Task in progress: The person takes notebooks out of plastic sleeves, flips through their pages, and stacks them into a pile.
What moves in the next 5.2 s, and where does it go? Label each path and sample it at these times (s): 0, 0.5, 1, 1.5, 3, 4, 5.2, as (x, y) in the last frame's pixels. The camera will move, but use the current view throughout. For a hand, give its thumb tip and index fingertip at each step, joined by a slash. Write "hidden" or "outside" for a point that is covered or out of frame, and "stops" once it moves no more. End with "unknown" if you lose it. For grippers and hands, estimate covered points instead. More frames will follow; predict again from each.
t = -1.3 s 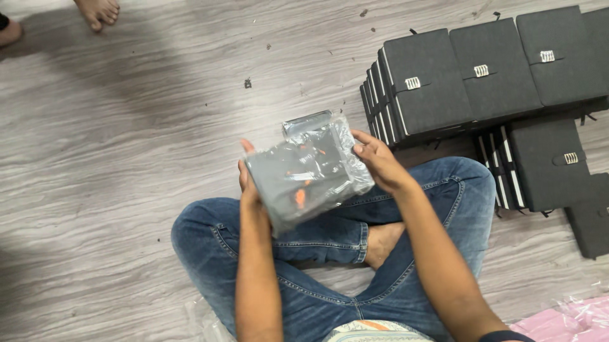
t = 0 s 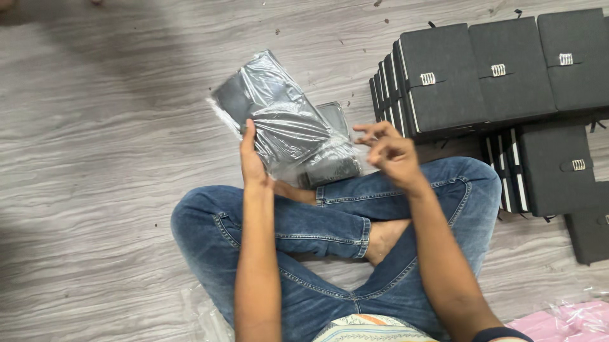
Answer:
black notebook with metal clasp: (271, 112) (265, 116) (308, 167) (341, 180) (321, 137) (330, 132) (323, 141)
clear plastic sleeve: (276, 119) (265, 118) (152, 161) hidden hidden hidden hidden
left hand: (247, 123)/(263, 116) (256, 143)/(248, 127) (180, 171)/(180, 169) (180, 287)/(168, 283) (322, 158)/(291, 132) (326, 146)/(310, 120) (326, 149)/(314, 124)
right hand: (369, 157)/(370, 158) (329, 156)/(315, 150) (343, 155)/(332, 147) (371, 158)/(363, 149) (338, 143)/(347, 131) (365, 112)/(365, 106) (567, 260)/(607, 218)

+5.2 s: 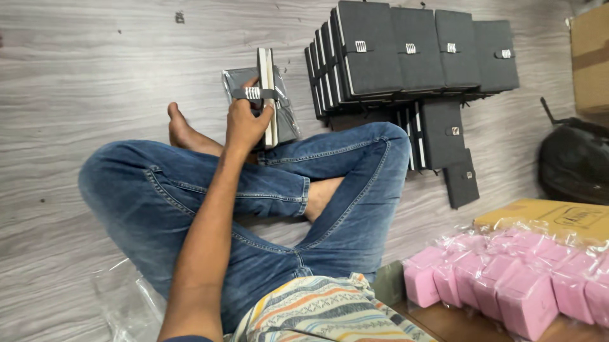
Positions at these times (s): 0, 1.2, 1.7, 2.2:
left hand: (272, 106)/(258, 79) (280, 104)/(262, 74) (275, 99)/(252, 64) (260, 96)/(235, 56)
right hand: (463, 176)/(485, 142) (412, 142)/(429, 105) (273, 96)/(274, 65) (303, 85)/(302, 81)

